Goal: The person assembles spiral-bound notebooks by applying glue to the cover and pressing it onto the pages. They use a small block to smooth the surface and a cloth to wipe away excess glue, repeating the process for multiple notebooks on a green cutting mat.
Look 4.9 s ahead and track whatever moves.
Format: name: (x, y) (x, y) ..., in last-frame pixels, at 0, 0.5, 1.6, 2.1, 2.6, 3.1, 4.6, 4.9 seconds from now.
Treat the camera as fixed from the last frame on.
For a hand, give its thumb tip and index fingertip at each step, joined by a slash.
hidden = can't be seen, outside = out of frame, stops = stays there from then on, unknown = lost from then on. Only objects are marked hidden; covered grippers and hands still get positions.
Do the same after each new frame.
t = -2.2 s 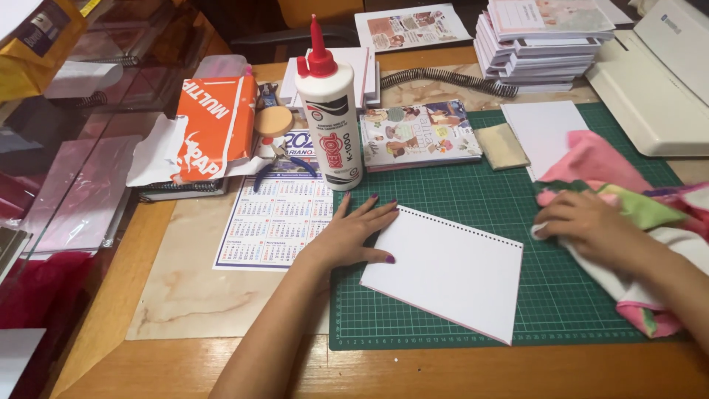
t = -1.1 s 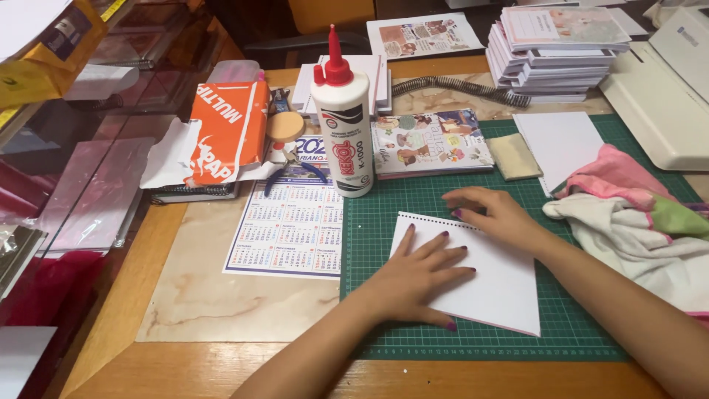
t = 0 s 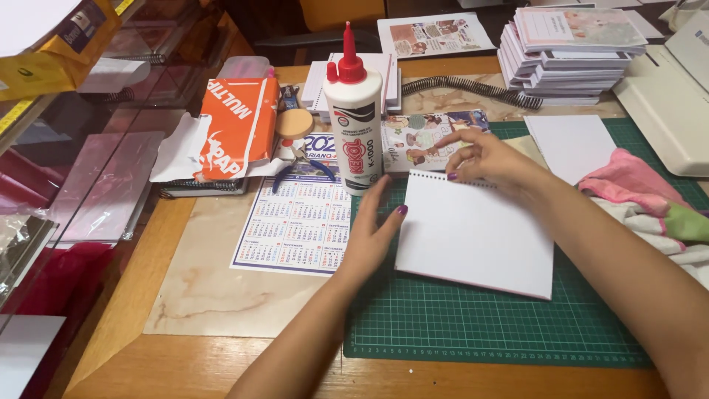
white-lined punched notebook cover: (476, 234) (465, 206) (479, 199) (481, 198) (484, 193) (485, 194) (462, 218) (457, 219)
left hand: (404, 207)/(386, 175) (405, 223)/(412, 226) (408, 262)/(419, 253) (400, 230)/(402, 243) (394, 207)/(380, 260) (406, 241)/(407, 248) (400, 226)/(404, 229) (396, 223)/(396, 220)
right hand: (453, 178)/(438, 144) (513, 159)/(520, 117) (546, 207)/(537, 191) (548, 205)/(536, 189) (551, 202)/(543, 185) (551, 203)/(542, 187) (526, 213)/(514, 205) (516, 225)/(507, 204)

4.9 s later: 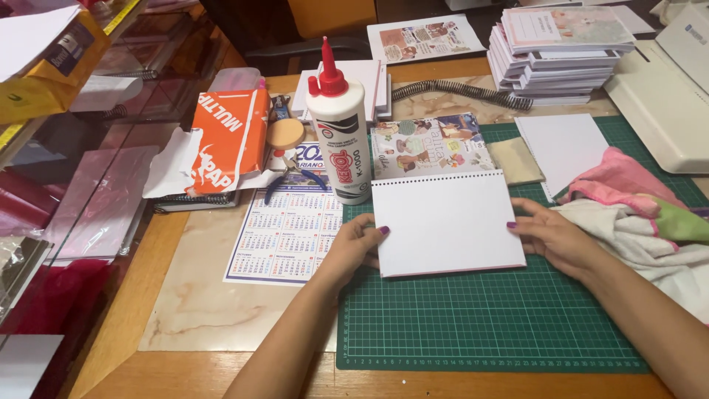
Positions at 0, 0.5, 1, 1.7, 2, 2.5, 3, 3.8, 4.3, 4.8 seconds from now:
white-lined punched notebook cover: (448, 224) (448, 226) (452, 220) (464, 203) (460, 185) (456, 195) (466, 187) (559, 18) (567, 20) (559, 32)
left hand: (386, 230)/(386, 227) (387, 230)/(388, 220) (396, 243)/(391, 218) (404, 242)/(412, 231) (409, 236)/(412, 226) (411, 225)/(419, 237) (418, 234)/(428, 229) (407, 235)/(416, 243) stops
right hand: (506, 228)/(497, 206) (509, 233)/(498, 204) (510, 230)/(502, 209) (542, 193)/(518, 194) (543, 211)/(514, 179) (477, 240)/(463, 219) (491, 265)/(477, 229) (584, 66)/(588, 61) (588, 61)/(593, 59) (591, 58)/(588, 81)

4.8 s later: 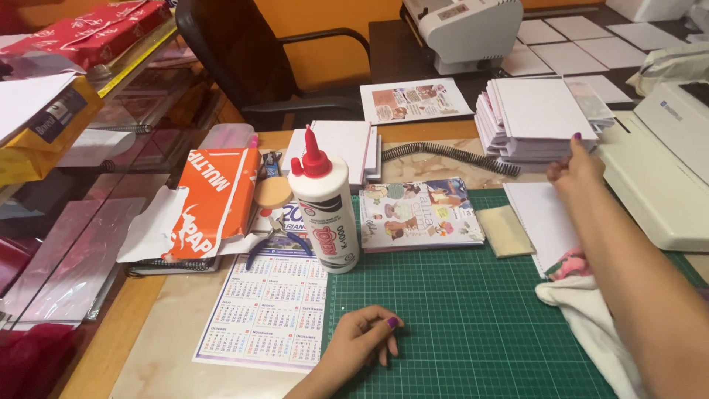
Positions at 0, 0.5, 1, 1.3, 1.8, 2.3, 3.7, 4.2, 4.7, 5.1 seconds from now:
illustrated notebook cover with gray inner panel: (419, 213) (419, 213) (432, 220) (497, 223) (424, 292) (436, 329) stops
left hand: (395, 318)/(403, 328) (394, 315)/(400, 324) (387, 309)/(394, 315) (379, 301)/(389, 286) (365, 296)/(365, 275) (383, 313)/(374, 287) (411, 356)/(411, 318) stops
right hand: (574, 130)/(573, 152) (432, 257)/(420, 220) (484, 231)/(470, 223) (491, 275)/(509, 244) (483, 346)/(470, 341) (492, 349)/(476, 314) (538, 281)/(540, 246) (508, 259)/(513, 228) (490, 254)/(498, 230) (496, 251)/(508, 224)

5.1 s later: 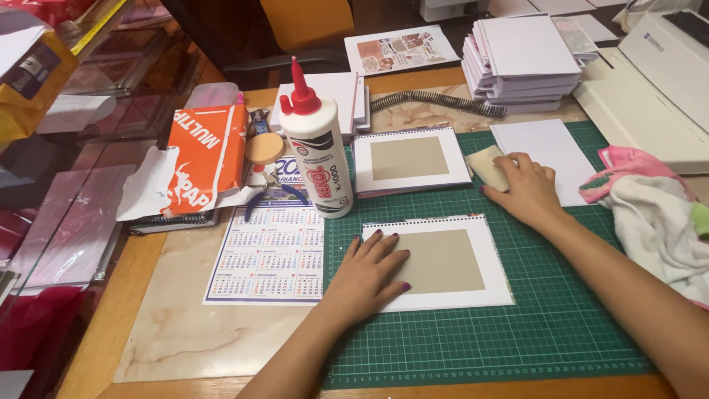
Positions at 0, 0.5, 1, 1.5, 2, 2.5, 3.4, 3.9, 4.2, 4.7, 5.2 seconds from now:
single white punched sheet: (545, 156) (545, 156) (545, 156) (546, 155) (545, 156) (540, 158) (548, 153) (541, 148) (499, 154) (455, 250) (448, 252)
left hand: (407, 285)/(407, 255) (406, 285)/(406, 253) (403, 286)/(404, 254) (404, 286)/(404, 253) (404, 286)/(404, 254) (417, 274)/(419, 245) (521, 194)/(515, 182) (521, 183)/(513, 177) (471, 135)/(484, 159) (408, 240)/(413, 226) (383, 247)/(381, 218)
right hand: (485, 189)/(496, 162) (476, 190)/(497, 170) (527, 209)/(524, 171) (536, 191)/(529, 185) (538, 179)/(545, 184) (527, 213)/(514, 191) (529, 201)/(517, 185) (562, 160)/(555, 155) (492, 198)/(499, 188) (486, 220)/(480, 175) (495, 238)/(506, 189)

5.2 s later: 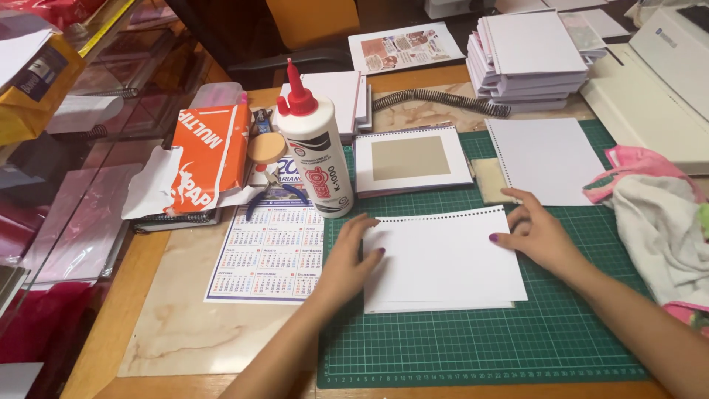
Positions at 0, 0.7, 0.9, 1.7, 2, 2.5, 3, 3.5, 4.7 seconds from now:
illustrated notebook cover with gray inner panel: (440, 307) (440, 307) (440, 307) (443, 269) (441, 269) hidden hidden hidden (445, 319)
left hand: (380, 250)/(379, 220) (351, 234)/(336, 208) (376, 250)/(349, 219) (377, 240)/(383, 225) (374, 239)/(384, 224) (372, 239)/(382, 223) (371, 240)/(378, 224) (370, 239)/(380, 223) (365, 243)/(357, 214)
right hand: (495, 242)/(508, 192) (483, 265)/(488, 216) (481, 267)/(486, 217) (493, 224)/(482, 220) stops

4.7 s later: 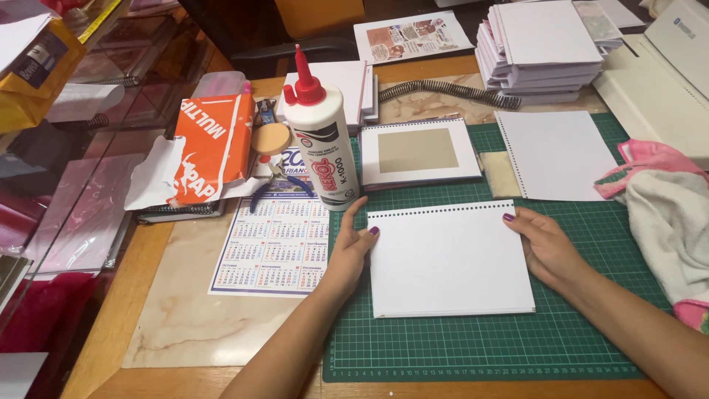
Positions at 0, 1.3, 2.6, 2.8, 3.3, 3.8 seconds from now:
illustrated notebook cover with gray inner panel: (452, 315) (436, 274) stops
single white punched sheet: (449, 258) (456, 267) (422, 178) (422, 178) (425, 191) (425, 191)
white glue bottle with red nozzle: (323, 142) (323, 142) (323, 142) (322, 139) (349, 150) (380, 120)
left hand: (371, 237)/(363, 207) (364, 230)/(361, 203) (342, 196)/(307, 167) (356, 162)/(280, 120) (349, 159)/(359, 122) (362, 128)/(425, 137)
right hand: (506, 220)/(494, 215) (506, 227)/(495, 226) (462, 148)/(481, 151) (447, 146)/(462, 148) (433, 129)/(418, 142) (394, 195)/(393, 109)

